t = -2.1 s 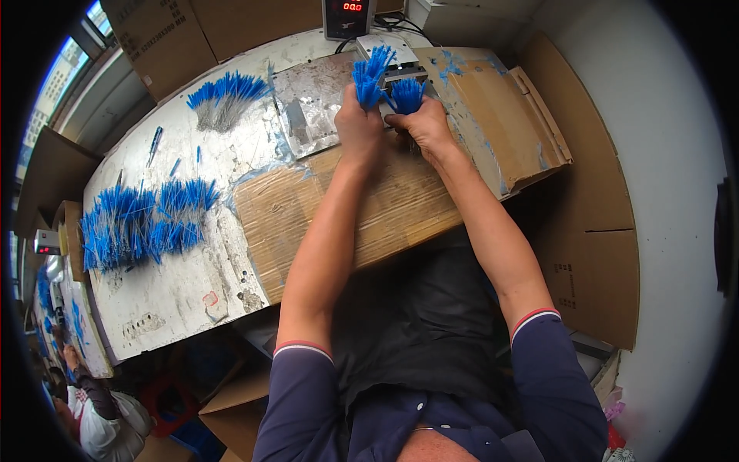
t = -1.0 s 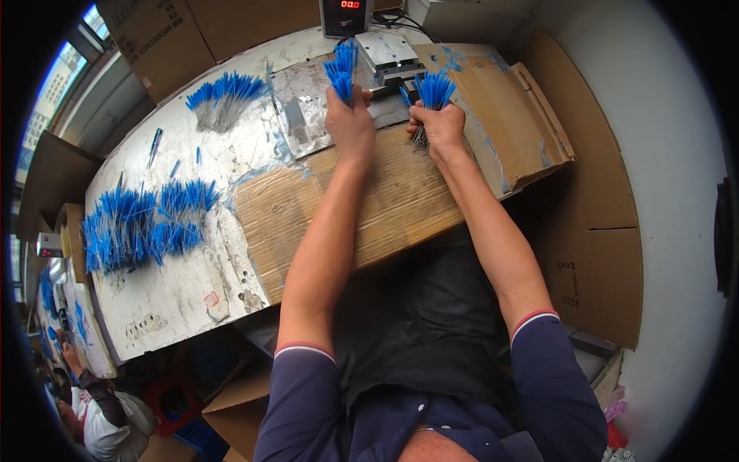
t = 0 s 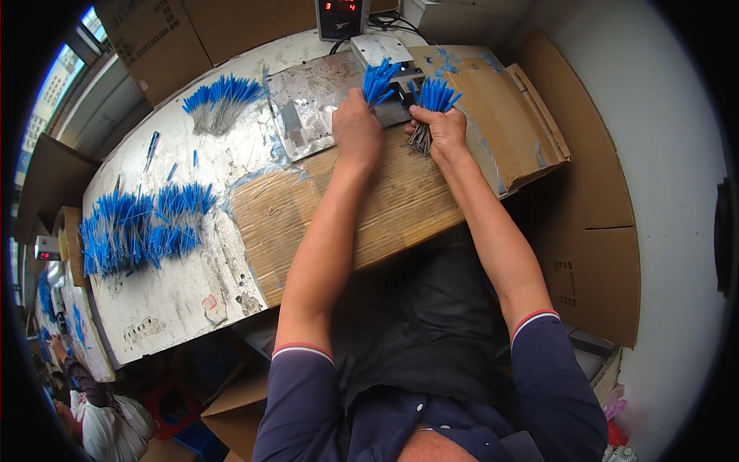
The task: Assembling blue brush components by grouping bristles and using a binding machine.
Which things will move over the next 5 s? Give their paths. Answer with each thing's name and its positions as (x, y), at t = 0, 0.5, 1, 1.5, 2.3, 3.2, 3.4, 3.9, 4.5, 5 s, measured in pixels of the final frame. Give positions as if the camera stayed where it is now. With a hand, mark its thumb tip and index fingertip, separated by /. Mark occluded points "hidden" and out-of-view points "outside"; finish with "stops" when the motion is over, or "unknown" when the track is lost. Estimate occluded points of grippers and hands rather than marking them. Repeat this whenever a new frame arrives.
bundle of blue-tipped metal pins: (374, 92) (383, 96) (372, 87) (344, 83) (339, 85) (364, 97) (374, 95) (355, 89) (354, 90) (365, 107)
bundle of blue-tipped metal pins: (432, 109) (426, 111) (404, 113) (418, 109) (422, 99) (425, 112) (425, 107) (424, 103) (425, 100) (426, 108)
left hand: (369, 108)/(362, 97) (369, 105)/(368, 98) (373, 93)/(369, 90) (352, 91)/(351, 90) (350, 91)/(350, 92) (358, 111)/(354, 98) (363, 112)/(363, 103) (350, 109)/(349, 104) (350, 107)/(347, 100) (357, 120)/(356, 112)
right hand: (413, 104)/(418, 106) (404, 112)/(410, 113) (385, 123)/(391, 119) (398, 115)/(405, 114) (398, 108)/(406, 106) (404, 114)/(413, 111) (402, 109)/(413, 108) (398, 106)/(409, 106) (400, 101)/(411, 101) (412, 103)/(410, 101)

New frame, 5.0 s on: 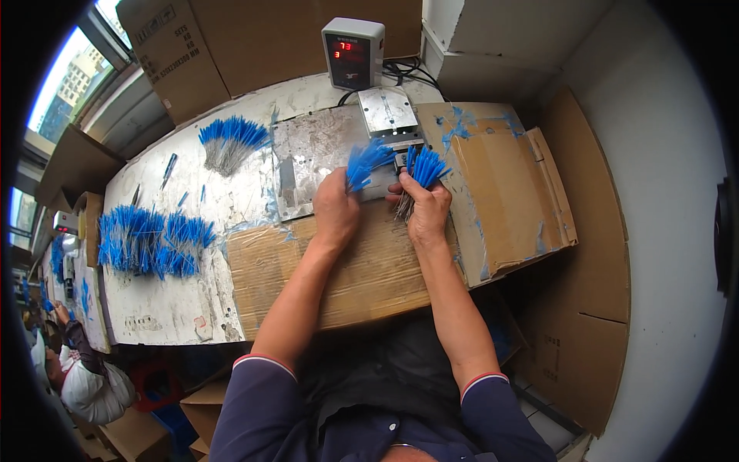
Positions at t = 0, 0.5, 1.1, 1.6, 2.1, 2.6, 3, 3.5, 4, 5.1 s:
bundle of blue-tipped metal pins: (361, 171) (372, 171) (351, 157) (359, 161) (376, 163) (356, 156) (348, 154) (365, 158) (358, 156) (342, 155)
bundle of blue-tipped metal pins: (420, 180) (424, 184) (417, 173) (418, 175) (419, 179) (423, 183) (417, 170) (425, 177) (428, 162) (460, 169)
left hand: (352, 183)/(351, 175) (355, 184)/(358, 171) (346, 175)/(344, 169) (347, 174)/(349, 167) (361, 178)/(361, 167) (350, 175)/(348, 167) (343, 172)/(343, 165) (355, 178)/(353, 168) (354, 174)/(355, 166) (356, 169)/(361, 171)
right hand: (406, 174)/(405, 171) (403, 182)/(409, 179) (396, 176)/(402, 178) (396, 173)/(404, 174) (402, 172)/(404, 176) (400, 183)/(409, 184) (396, 173)/(405, 175) (406, 170)/(406, 175) (405, 153)/(408, 153) (447, 152)/(442, 159)

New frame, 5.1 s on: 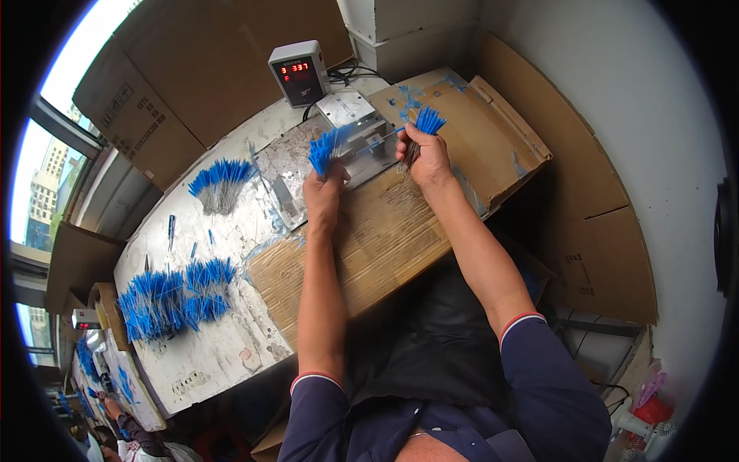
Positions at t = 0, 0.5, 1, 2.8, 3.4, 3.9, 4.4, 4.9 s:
bundle of blue-tipped metal pins: (322, 158) (333, 161) (329, 162) (339, 160) (332, 154) (333, 173) (346, 184) (339, 173)
bundle of blue-tipped metal pins: (424, 132) (404, 134) (405, 139) (413, 149) (411, 149) (395, 153) (395, 149) (402, 148)
left hand: (338, 165)/(343, 166) (348, 167)/(351, 167) (344, 168)/(345, 169) (345, 173)/(340, 181) (335, 168)/(329, 172) (340, 189)/(336, 192) (353, 200)/(349, 201) (360, 184)/(363, 183)
right hand: (408, 122)/(406, 130) (390, 129)/(383, 134) (385, 139)/(387, 143) (393, 150)/(395, 150) (394, 149)/(392, 152) (378, 152)/(375, 154) (380, 156)/(384, 161) (385, 151)/(382, 153)

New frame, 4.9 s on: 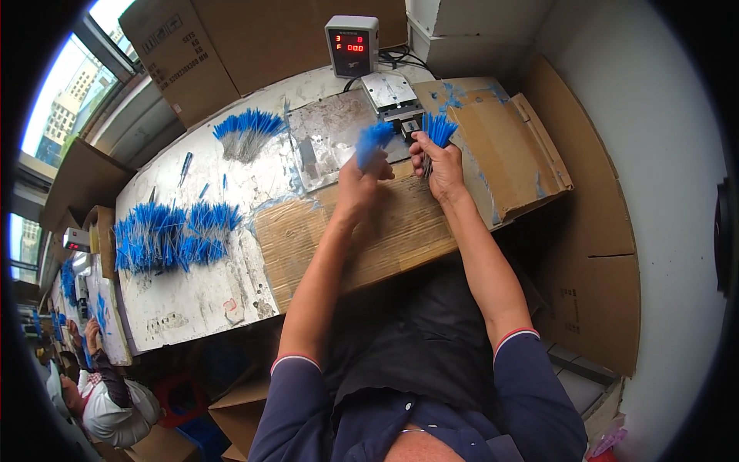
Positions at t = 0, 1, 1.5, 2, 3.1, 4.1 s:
bundle of blue-tipped metal pins: (368, 148) (348, 124) (344, 129) (340, 131) (387, 134) (365, 127)
left hand: (385, 163)/(389, 163) (372, 130)/(369, 131) (361, 132)/(358, 132) (356, 133)/(354, 132) (373, 148)/(378, 138) (357, 135)/(355, 126)

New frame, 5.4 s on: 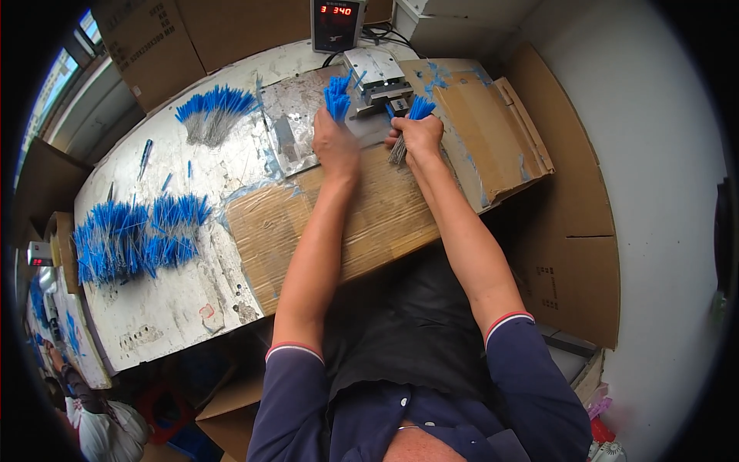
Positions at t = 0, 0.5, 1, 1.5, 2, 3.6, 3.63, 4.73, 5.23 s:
bundle of blue-tipped metal pins: (337, 106) (358, 107) (362, 107) (362, 107) (356, 106) (345, 105) (346, 105) (343, 109) (329, 104)
left hand: (339, 114)/(332, 110) (351, 123)/(347, 115) (351, 126)/(350, 115) (352, 123)/(351, 119) (350, 123)/(346, 116) (340, 122)/(336, 116) (340, 121)/(337, 116) (335, 128)/(335, 122) (334, 117)/(333, 115)
right hand: (392, 120)/(402, 119) (399, 115)/(399, 115) (395, 120)/(401, 121) (398, 124)/(400, 126) (391, 119)/(399, 118) (388, 120)/(396, 120) (388, 120)/(396, 120) (392, 130)/(391, 132) (392, 125)/(393, 127)

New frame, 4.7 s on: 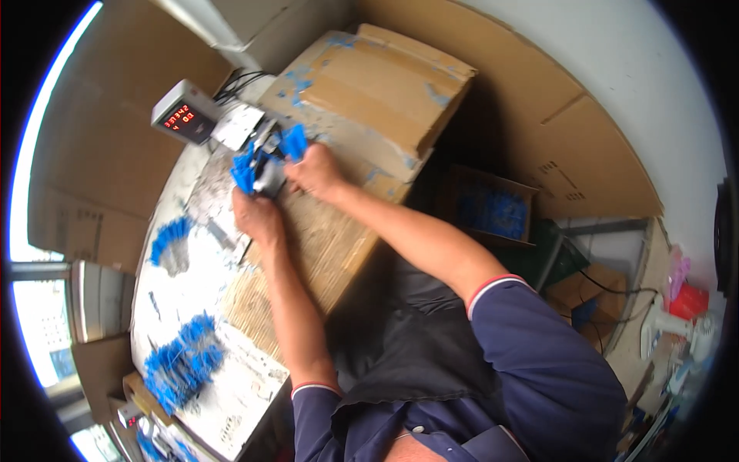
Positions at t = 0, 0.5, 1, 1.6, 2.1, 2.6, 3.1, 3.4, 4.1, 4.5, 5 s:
bundle of blue-tipped metal pins: (245, 177) (230, 184) (247, 176) (255, 169) (233, 181) (253, 169) (257, 166) (243, 173) (240, 177) stops
bundle of blue-tipped metal pins: (294, 150) (290, 139) (300, 144) (297, 147) (287, 141) (302, 146) (303, 146) (305, 142) (317, 156) (322, 157) (294, 142)
left hand: (251, 196)/(247, 191) (241, 190)/(241, 188) (258, 186)/(251, 187) (259, 190)/(255, 187) (243, 183)/(240, 188) (258, 188)/(254, 186) (258, 190)/(255, 186) (253, 188)/(248, 188) (250, 186)/(245, 186) stops
right hand: (286, 167)/(288, 167) (288, 158)/(290, 158) (284, 156)/(287, 156) (289, 166)/(293, 167) (284, 160)/(288, 164) (285, 162)/(287, 150) (284, 162)/(286, 153) (290, 139)/(294, 146) (315, 163)/(326, 159) (323, 163)/(331, 158) (291, 158)/(298, 157)

